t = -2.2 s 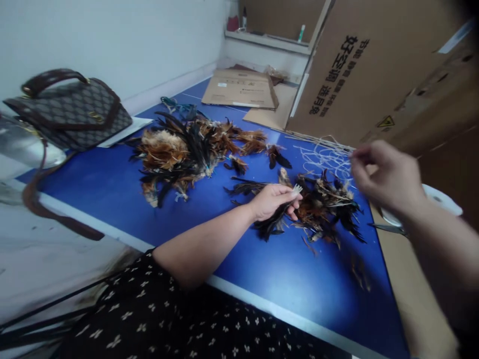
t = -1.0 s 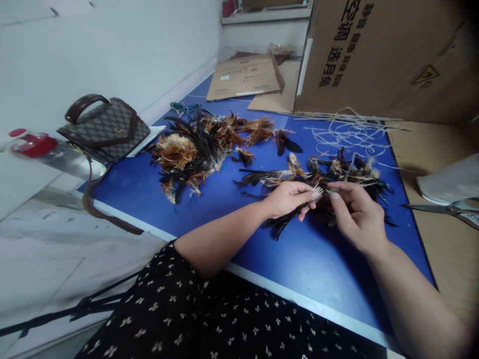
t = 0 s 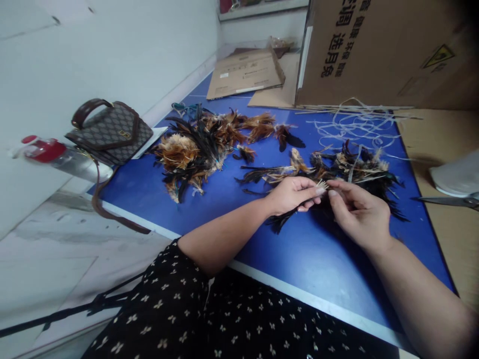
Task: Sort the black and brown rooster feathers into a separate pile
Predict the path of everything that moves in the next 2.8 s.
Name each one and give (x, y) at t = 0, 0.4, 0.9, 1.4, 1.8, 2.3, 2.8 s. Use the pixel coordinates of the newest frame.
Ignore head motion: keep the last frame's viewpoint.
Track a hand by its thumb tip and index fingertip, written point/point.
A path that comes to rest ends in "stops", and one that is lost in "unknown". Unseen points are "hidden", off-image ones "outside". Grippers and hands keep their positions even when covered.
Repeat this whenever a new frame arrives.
left hand: (333, 189)/(321, 195) (332, 184)/(318, 194) (330, 190)/(317, 197) (331, 196)/(321, 202) (334, 195)/(320, 203) (333, 199)/(318, 206) (337, 204)/(322, 208)
right hand: (329, 194)/(325, 184) (323, 197)/(320, 183) (324, 197)/(319, 188) (322, 192)/(326, 196) (326, 192)/(328, 191) (326, 200)/(322, 194) (325, 198)/(332, 200)

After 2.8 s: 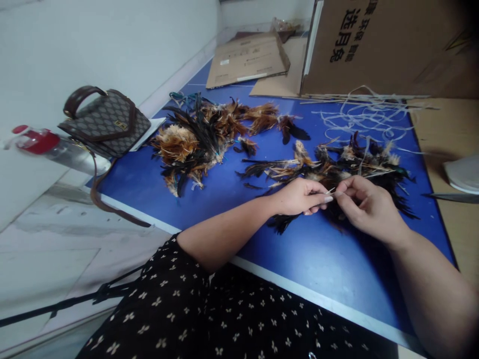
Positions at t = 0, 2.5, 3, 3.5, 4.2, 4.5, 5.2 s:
black feather bundle with pale quills: (295, 209) (293, 192) (294, 191) (295, 195) (292, 198) (293, 200) (292, 202)
piece of white string: hidden hidden hidden (314, 182) (321, 185) (325, 190) (323, 189)
left hand: (345, 200)/(328, 204) (316, 160)/(325, 168) (317, 163)/(331, 168) (318, 172)/(324, 180) (326, 172)/(312, 188) (324, 171)/(319, 186) (323, 169)/(323, 186)

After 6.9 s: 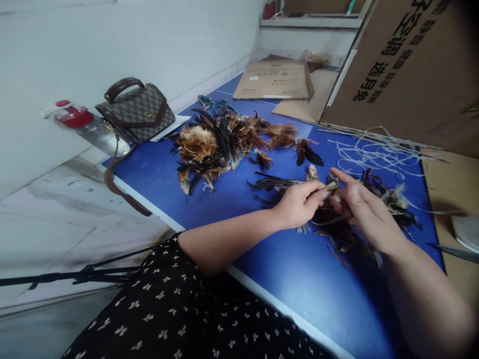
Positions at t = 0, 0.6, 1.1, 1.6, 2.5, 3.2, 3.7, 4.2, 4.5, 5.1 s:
black feather bundle with pale quills: (303, 206) (313, 213) (311, 213) (302, 206) (300, 207) (297, 204) (300, 203) (301, 208) (303, 217) (301, 219)
piece of white string: (326, 219) (345, 208) (340, 205) (323, 198) (322, 197) (317, 193) (324, 192) (329, 199) stops
left hand: (333, 193)/(327, 200) (347, 213)/(335, 219) (339, 209)/(333, 215) (323, 191)/(326, 194) (324, 193)/(327, 198) (322, 185)/(322, 189) (329, 194)/(326, 185) (328, 200)/(321, 205) (333, 218)/(324, 222) (332, 211)/(325, 215)
right hand: (346, 187)/(329, 171) (344, 194)/(345, 204) (341, 198)/(341, 210) (320, 203)/(334, 225) (318, 197)/(327, 220) (316, 203)/(315, 201) (326, 191)/(325, 200) (335, 195)/(336, 202) (333, 212)/(329, 203) (339, 199)/(339, 202)

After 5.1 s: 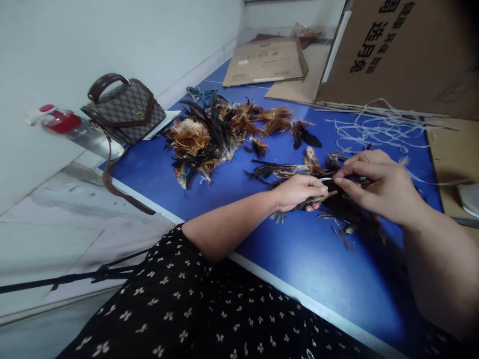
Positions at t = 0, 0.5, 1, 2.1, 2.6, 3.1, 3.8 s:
black feather bundle with pale quills: (301, 202) (300, 200) (298, 199) (295, 187) (298, 187) (299, 210) (306, 212)
piece of white string: (328, 181) (328, 186) (326, 188) (329, 194) (320, 189) (315, 193) (320, 193)
left hand: (331, 191)/(324, 195) (332, 188)/(329, 193) (330, 191)/(327, 191) (327, 175)/(323, 177) (329, 171)/(322, 174) (320, 166)/(313, 180) (336, 182)/(332, 180)
right hand: (338, 177)/(337, 180) (331, 184)/(334, 188) (330, 190)/(331, 193) (330, 178)/(329, 177) (325, 183)/(330, 186) (319, 187)/(325, 190) (329, 182)/(330, 190)

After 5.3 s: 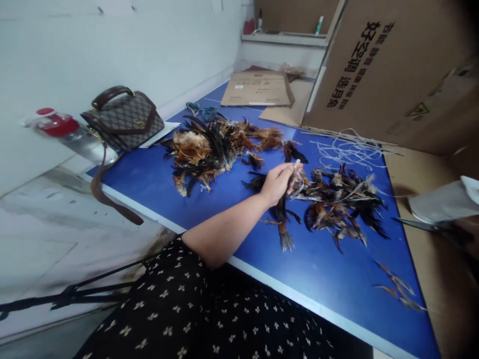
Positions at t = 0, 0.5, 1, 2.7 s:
black feather bundle with pale quills: (280, 199) (284, 193) (289, 197) (293, 203)
piece of white string: (299, 187) (299, 182) (313, 181) (315, 185)
left hand: (298, 165)/(302, 167) (297, 164)/(296, 164) (307, 168)/(305, 171) (315, 180)/(314, 177)

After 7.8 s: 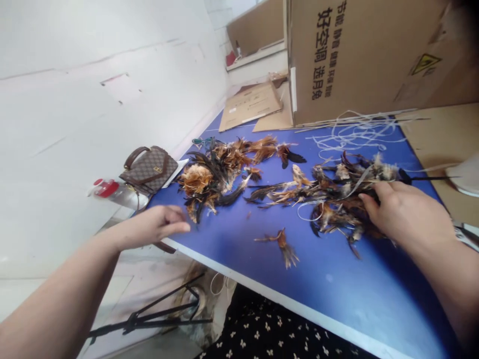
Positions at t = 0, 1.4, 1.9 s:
bunch of dark loose feathers: (288, 194) (290, 214) (332, 170)
right hand: (363, 194)/(376, 195) (338, 208)/(329, 185) (348, 201)/(348, 194)

